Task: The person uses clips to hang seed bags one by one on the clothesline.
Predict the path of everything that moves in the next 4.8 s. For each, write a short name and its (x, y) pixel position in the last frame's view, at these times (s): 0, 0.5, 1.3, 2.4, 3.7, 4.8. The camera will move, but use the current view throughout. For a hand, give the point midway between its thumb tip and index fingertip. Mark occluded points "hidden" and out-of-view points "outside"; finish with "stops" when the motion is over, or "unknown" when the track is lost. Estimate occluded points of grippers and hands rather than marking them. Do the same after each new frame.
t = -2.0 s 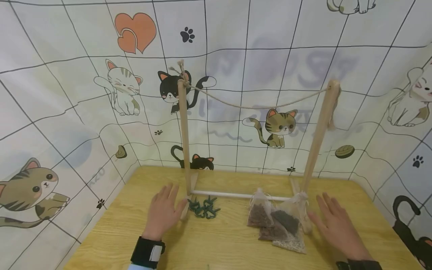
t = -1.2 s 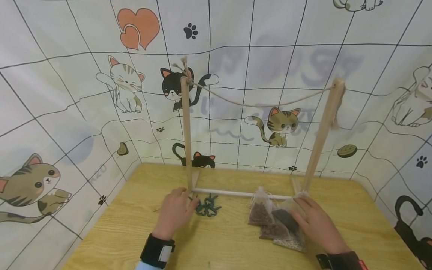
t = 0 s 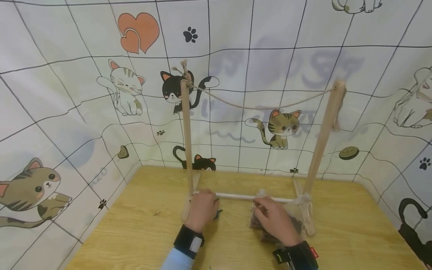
green plastic clip: hidden hidden hidden (242, 200) (232, 202) (231, 203)
left hand: (218, 202) (218, 209) (226, 200) (241, 197) (233, 198) (232, 198)
right hand: (255, 204) (247, 208) (246, 207) (246, 204) (280, 197) (306, 204)

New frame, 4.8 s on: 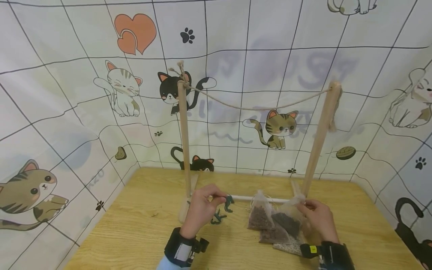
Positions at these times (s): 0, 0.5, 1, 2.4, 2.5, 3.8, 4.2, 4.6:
green plastic clip: (229, 203) (225, 201) (218, 197) (200, 107) (201, 101) (199, 95) (200, 96) (202, 99)
mesh bag of black seeds: (287, 220) (285, 219) (282, 218) (235, 180) (232, 176) (210, 136) (207, 126) (205, 129)
left hand: (229, 199) (225, 195) (216, 193) (197, 98) (198, 91) (198, 82) (200, 84) (202, 87)
right hand: (303, 204) (291, 205) (284, 201) (241, 161) (237, 157) (216, 111) (212, 102) (210, 103)

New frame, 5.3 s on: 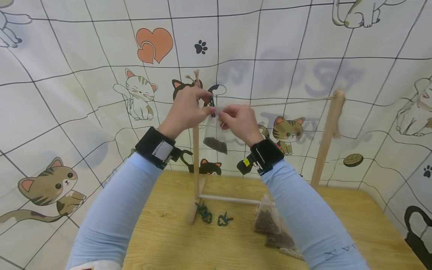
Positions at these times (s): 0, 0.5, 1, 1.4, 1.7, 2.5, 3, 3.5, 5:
green plastic clip: (224, 220) (224, 220) (224, 220) (224, 220) (224, 220) hidden hidden hidden (230, 207)
left hand: (217, 103) (211, 111) (208, 139) (219, 164) (228, 179) (234, 201) (236, 212) (233, 221) (237, 209)
right hand: (222, 114) (230, 127) (257, 148) (273, 166) (278, 180) (283, 202) (279, 204) (272, 205) (272, 203)

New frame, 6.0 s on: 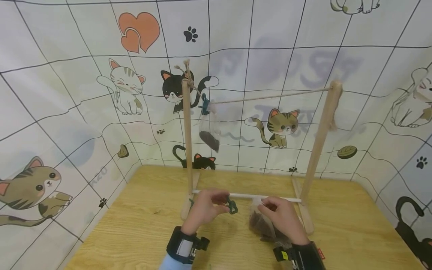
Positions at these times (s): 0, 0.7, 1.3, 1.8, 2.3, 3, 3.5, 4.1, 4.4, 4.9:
green plastic clip: (232, 206) (231, 206) (231, 188) (228, 138) (223, 107) (224, 102) (227, 105) stops
mesh bag of reddish-brown seeds: (261, 221) (260, 219) (256, 201) (247, 178) (246, 161) (244, 152) (240, 133) (232, 131) (232, 131) (229, 136)
left hand: (232, 202) (231, 203) (229, 184) (226, 133) (222, 99) (224, 90) (226, 93) (230, 96) (233, 101) (231, 104)
right hand: (261, 207) (264, 206) (264, 189) (256, 164) (252, 145) (251, 134) (247, 115) (239, 110) (239, 111) (239, 116)

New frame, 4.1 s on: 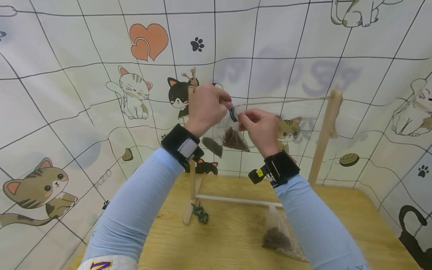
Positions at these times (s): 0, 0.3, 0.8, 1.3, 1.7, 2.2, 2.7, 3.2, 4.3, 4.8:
left hand: (235, 102) (237, 107) (235, 110) (221, 132) (215, 152) (214, 178) (213, 194) (212, 198) (205, 214) (204, 218)
right hand: (242, 115) (242, 117) (243, 122) (256, 128) (273, 157) (280, 181) (275, 197) (273, 204) (228, 215) (225, 215)

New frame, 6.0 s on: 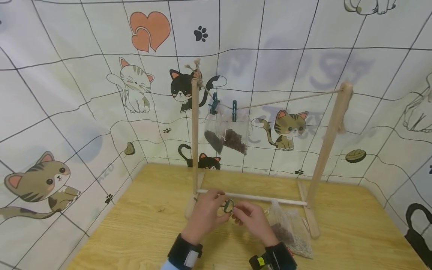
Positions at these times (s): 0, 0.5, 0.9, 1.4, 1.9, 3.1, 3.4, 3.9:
right hand: (236, 209) (240, 208) (237, 211) (238, 210) (274, 202) (279, 205) (280, 210) (282, 214)

